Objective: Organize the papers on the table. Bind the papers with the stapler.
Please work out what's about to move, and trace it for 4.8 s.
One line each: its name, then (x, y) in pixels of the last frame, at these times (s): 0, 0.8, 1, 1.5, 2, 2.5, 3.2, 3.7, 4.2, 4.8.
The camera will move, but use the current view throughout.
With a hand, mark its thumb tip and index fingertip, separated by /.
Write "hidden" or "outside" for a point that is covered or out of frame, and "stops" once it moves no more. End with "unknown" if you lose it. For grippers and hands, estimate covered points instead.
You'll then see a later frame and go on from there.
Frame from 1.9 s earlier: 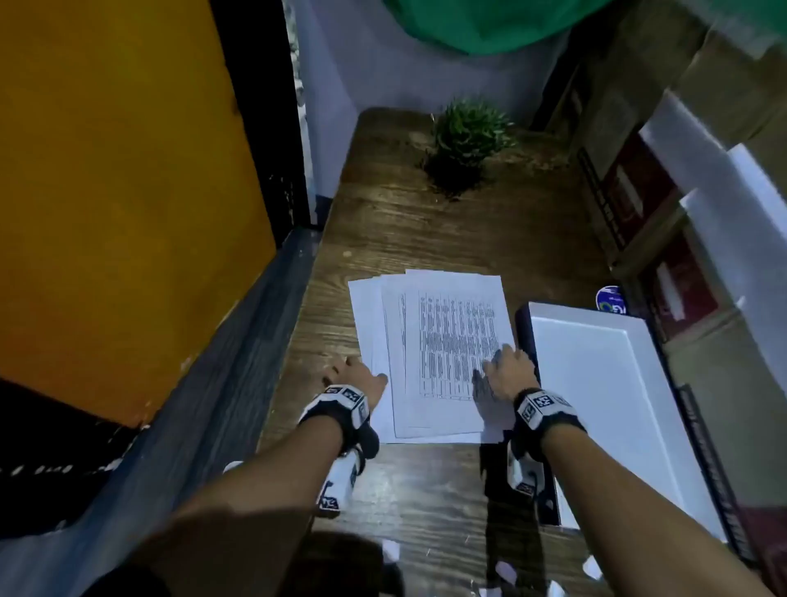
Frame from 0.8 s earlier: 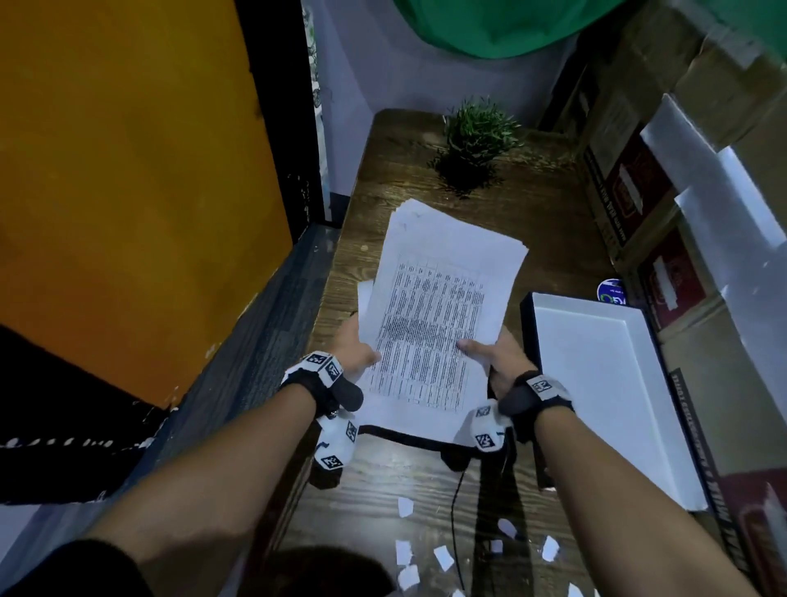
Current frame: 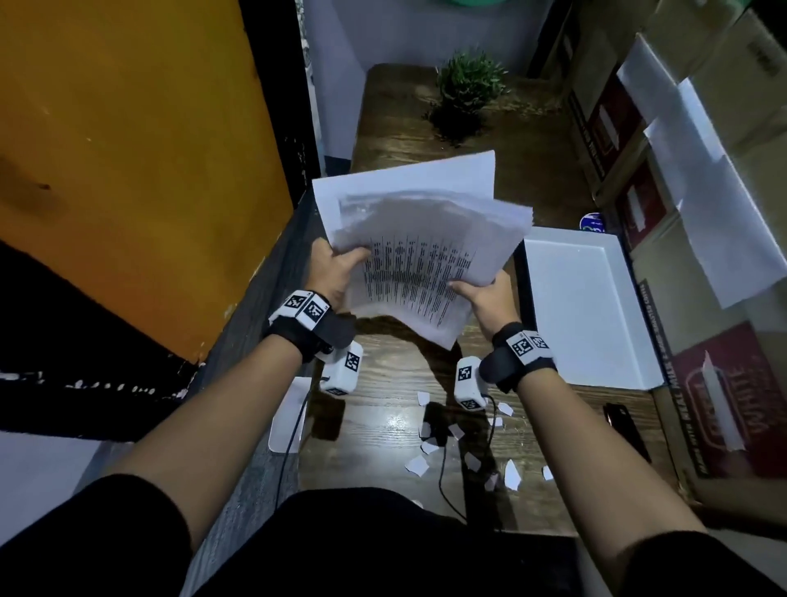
stack of printed papers: (418, 252) (412, 262) (407, 269) (409, 266) (407, 279) (403, 279) (403, 276) (408, 276) (399, 321) (398, 320)
left hand: (375, 253)/(373, 239) (369, 251)/(365, 241) (366, 249)/(351, 227) (364, 249)/(357, 226) (363, 268)/(349, 237) (354, 271)/(343, 238) (357, 269)/(345, 239) (358, 267)/(349, 239) (364, 283)/(352, 262) (380, 282)/(373, 269)
right hand: (450, 287)/(456, 269) (443, 272)/(447, 265) (443, 275)/(453, 252) (449, 258)/(451, 248) (448, 275)/(456, 256) (437, 282)/(448, 259) (434, 290)/(440, 271) (439, 302)/(441, 288) (432, 326)/(437, 308) (599, 424)/(635, 417)

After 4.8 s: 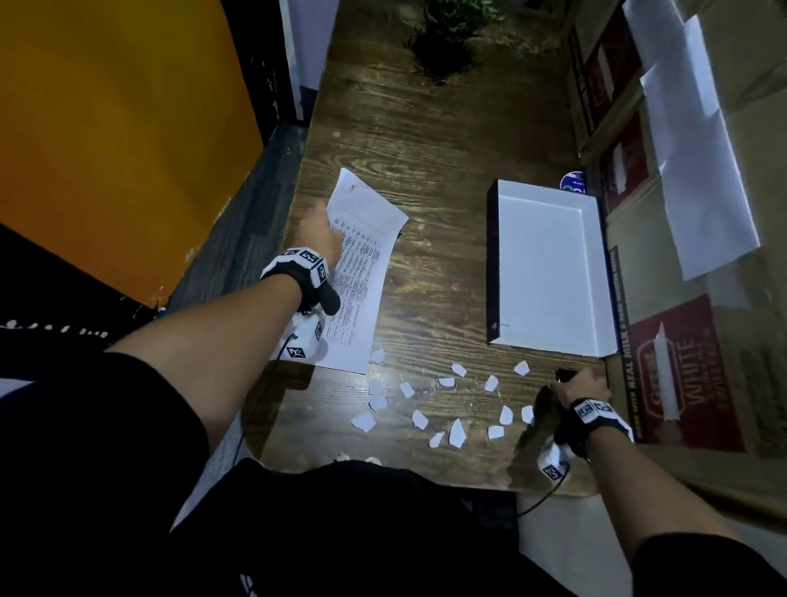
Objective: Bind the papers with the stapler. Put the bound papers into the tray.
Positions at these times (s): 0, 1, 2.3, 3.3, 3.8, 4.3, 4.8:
stack of printed papers: (350, 273) (345, 279) (328, 293) (351, 275) (361, 262) (503, 206) (548, 271)
black stapler: (568, 384) (395, 176) (372, 171) (578, 404) hidden hidden hidden
left hand: (332, 230)/(326, 215) (324, 243)/(334, 193) (333, 250)/(345, 206) (329, 234)/(329, 218) (332, 225)/(341, 208) (455, 170)/(448, 139) (518, 305)/(501, 272)
right hand: (548, 387)/(584, 382) (395, 151)/(404, 152) (383, 147)/(385, 156) (579, 407)/(584, 404) (532, 344)/(541, 325) (504, 298)/(506, 286) (584, 318)/(594, 303)

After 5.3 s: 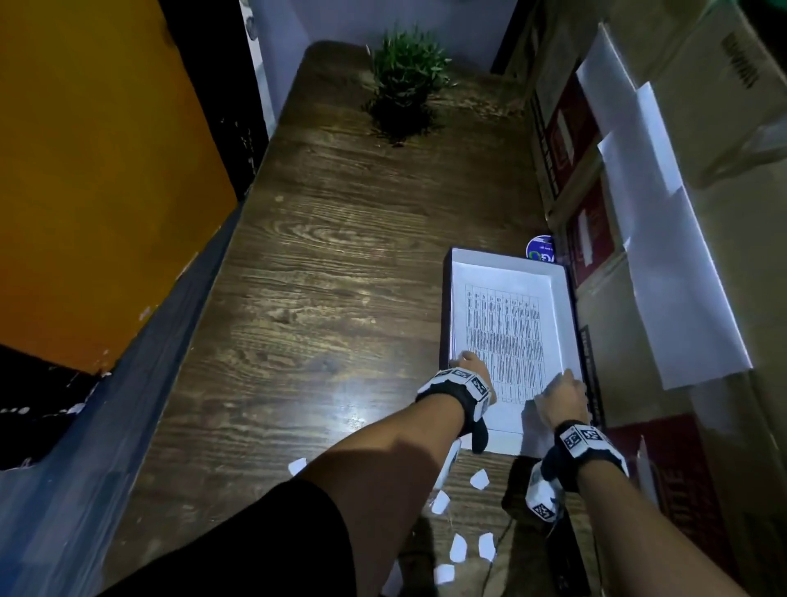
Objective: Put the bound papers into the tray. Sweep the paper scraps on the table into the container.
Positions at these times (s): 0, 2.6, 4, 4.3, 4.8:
stack of printed papers: (504, 348) (487, 356) stops
white plastic container: hidden (106, 468) (126, 471) (118, 474) (116, 474)
white paper scraps: (455, 527) (455, 527) (325, 510) (293, 495) (300, 497)
left hand: (480, 390)/(463, 349) (72, 530)/(61, 533) (85, 540)/(83, 530) (78, 541)/(79, 522) (76, 540)/(81, 516)
right hand: (543, 400)/(558, 386) (432, 473)/(461, 467) (325, 561)/(374, 534) (276, 513)/(308, 467) (394, 483)/(434, 466)

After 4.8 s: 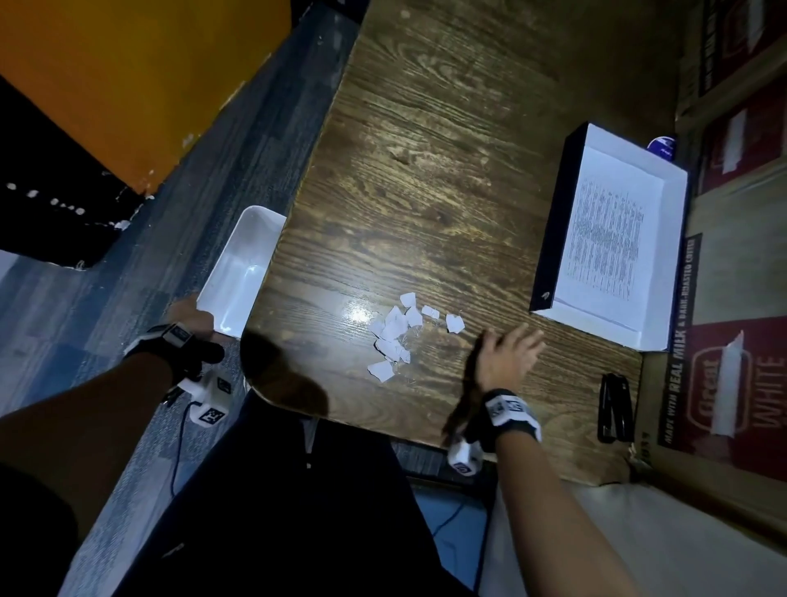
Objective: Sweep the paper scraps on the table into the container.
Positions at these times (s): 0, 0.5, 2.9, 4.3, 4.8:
white plastic container: (242, 271) (243, 271) (242, 268) (232, 285) (216, 275)
white paper scraps: (401, 330) (401, 330) (401, 330) (313, 288) (215, 288)
left hand: (202, 321)/(197, 304) (201, 321)/(191, 305) (196, 317)/(201, 302) (181, 340)/(192, 306) (198, 343)/(194, 317)
right hand: (491, 332)/(525, 327) (450, 292)/(479, 273) (444, 297)/(460, 276) (307, 305)/(345, 280) (201, 308)/(230, 271)

